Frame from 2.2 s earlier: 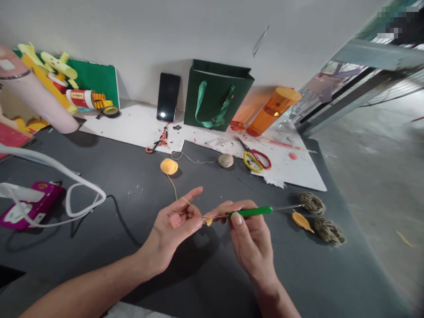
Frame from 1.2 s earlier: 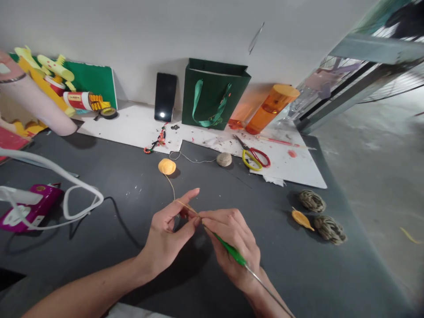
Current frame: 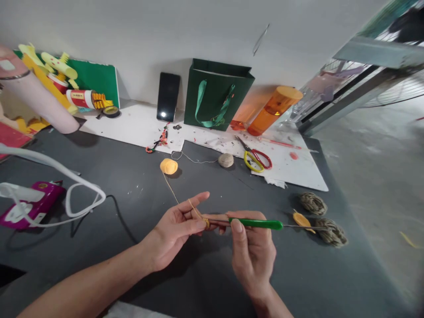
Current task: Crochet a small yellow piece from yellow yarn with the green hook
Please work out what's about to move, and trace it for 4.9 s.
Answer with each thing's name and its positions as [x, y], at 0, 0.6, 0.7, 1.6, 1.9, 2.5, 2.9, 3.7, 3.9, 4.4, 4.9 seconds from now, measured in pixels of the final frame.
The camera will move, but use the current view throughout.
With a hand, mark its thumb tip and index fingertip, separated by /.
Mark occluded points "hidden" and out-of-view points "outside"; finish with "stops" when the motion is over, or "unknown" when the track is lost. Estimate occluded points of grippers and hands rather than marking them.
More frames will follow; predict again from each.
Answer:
green-handled crochet hook: [257, 223] [247, 211] [245, 215] [246, 225] [243, 225] [237, 232] [231, 227] stops
left hand: [209, 221]/[208, 195] [211, 223]/[211, 197] [213, 224]/[211, 197] [211, 226]/[207, 194] [208, 220]/[207, 194] [208, 222]/[203, 190] [206, 223]/[200, 189] [203, 218]/[201, 189] [203, 219]/[202, 191] [206, 222]/[204, 192] [205, 220]/[205, 192]
right hand: [234, 218]/[227, 216] [232, 213]/[225, 213] [229, 216]/[223, 215] [221, 222]/[217, 219] [218, 222]/[211, 218] [212, 225]/[215, 222] [209, 224]/[211, 222] [210, 221]/[212, 221] stops

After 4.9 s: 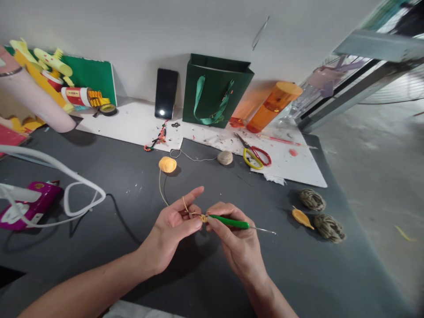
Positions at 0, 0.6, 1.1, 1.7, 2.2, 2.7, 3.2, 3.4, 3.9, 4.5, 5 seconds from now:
green-handled crochet hook: [231, 223] [236, 222] [240, 213] [246, 211] [240, 205] [241, 205] [246, 208] [246, 208] [242, 213] [239, 207] [240, 209]
left hand: [204, 218]/[204, 190] [201, 210]/[200, 186] [202, 215]/[201, 189] [202, 213]/[201, 189] [204, 215]/[199, 185] [205, 215]/[198, 182] [202, 214]/[195, 179] [203, 216]/[197, 179] [205, 217]/[199, 182] [208, 220]/[192, 179] [206, 221]/[193, 178]
right hand: [209, 218]/[210, 218] [216, 218]/[213, 216] [223, 212]/[216, 209] [230, 210]/[223, 210] [228, 204]/[222, 206] [229, 205]/[223, 205] [231, 208]/[224, 209] [233, 208]/[224, 209] [226, 211]/[220, 211] [230, 207]/[223, 209] [231, 209]/[224, 211]

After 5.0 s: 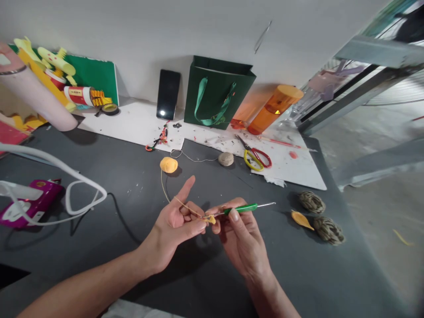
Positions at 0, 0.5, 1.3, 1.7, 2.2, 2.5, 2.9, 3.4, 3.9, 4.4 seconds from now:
green-handled crochet hook: [242, 209] [242, 209] [244, 207] [247, 207] [248, 208] [251, 209] [258, 221] [254, 229] [252, 225] [247, 243]
small yellow crochet piece: [211, 220] [211, 221] [212, 224] [211, 223] [210, 224] [209, 223] [207, 220] [205, 220] [206, 219] [202, 216]
left hand: [207, 221]/[194, 178] [206, 220]/[194, 178] [210, 220]/[196, 182] [208, 219]/[194, 177] [206, 219]/[195, 178] [206, 219]/[194, 176] [202, 215]/[191, 177] [196, 217]/[203, 185] [196, 214]/[201, 183] [196, 215]/[189, 175]
right hand: [233, 210]/[226, 211] [232, 210]/[225, 211] [234, 209]/[227, 214] [237, 208]/[229, 214] [238, 209]/[230, 216] [239, 211]/[231, 216] [237, 219]/[230, 220] [226, 224]/[222, 224] [225, 219]/[216, 217] [218, 228]/[211, 224]

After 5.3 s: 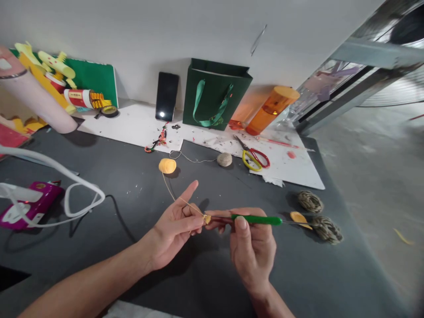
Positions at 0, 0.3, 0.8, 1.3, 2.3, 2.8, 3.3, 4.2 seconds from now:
green-handled crochet hook: [257, 219] [250, 209] [241, 219] [241, 219] [253, 218] [256, 221] [254, 213] [243, 227]
left hand: [206, 221]/[200, 183] [205, 220]/[203, 185] [202, 214]/[206, 191] [207, 221]/[203, 189] [208, 224]/[204, 188] [208, 224]/[205, 189] [207, 228]/[210, 194] [205, 220]/[201, 188]
right hand: [235, 216]/[229, 215] [238, 209]/[228, 211] [222, 218]/[218, 215] [222, 218]/[214, 216] [234, 219]/[225, 214] [236, 219]/[229, 216] [240, 213]/[229, 214] [222, 222]/[212, 218]

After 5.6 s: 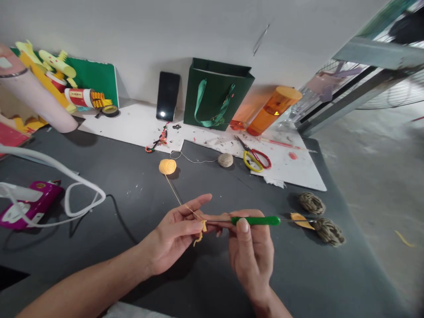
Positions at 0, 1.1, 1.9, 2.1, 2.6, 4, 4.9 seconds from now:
green-handled crochet hook: [256, 221] [240, 226] [235, 241] [240, 232] [259, 230] [235, 215] [230, 219]
left hand: [206, 225]/[210, 199] [209, 226]/[212, 200] [209, 221]/[204, 194] [208, 223]/[206, 194] [207, 224]/[206, 194] [206, 217]/[206, 191] [199, 218]/[210, 198]
right hand: [239, 220]/[228, 217] [219, 223]/[214, 219] [212, 227]/[210, 224] [217, 225]/[215, 221] [237, 225]/[229, 222] [221, 214]/[214, 213] [207, 223]/[206, 217]

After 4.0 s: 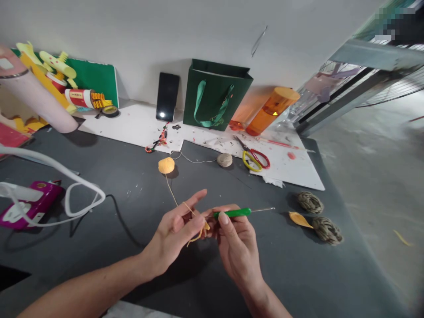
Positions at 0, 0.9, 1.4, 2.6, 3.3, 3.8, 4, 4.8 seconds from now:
green-handled crochet hook: [234, 214] [229, 217] [228, 212] [224, 206] [228, 211] [229, 213] [229, 215] [235, 222]
small yellow crochet piece: [205, 228] [202, 223] [205, 221] [201, 216] [203, 218] [204, 220] [204, 219] [206, 222]
left hand: [205, 216]/[205, 191] [198, 217]/[209, 197] [197, 210]/[206, 191] [195, 205]/[201, 188] [198, 206]/[206, 191] [200, 206]/[209, 193] [202, 209]/[209, 195] [208, 220]/[203, 188]
right hand: [221, 213]/[213, 212] [206, 222]/[206, 215] [210, 218]/[207, 208] [207, 222]/[202, 214] [207, 216]/[204, 220] [214, 217]/[210, 207] [211, 215]/[206, 209] [210, 218]/[208, 215]

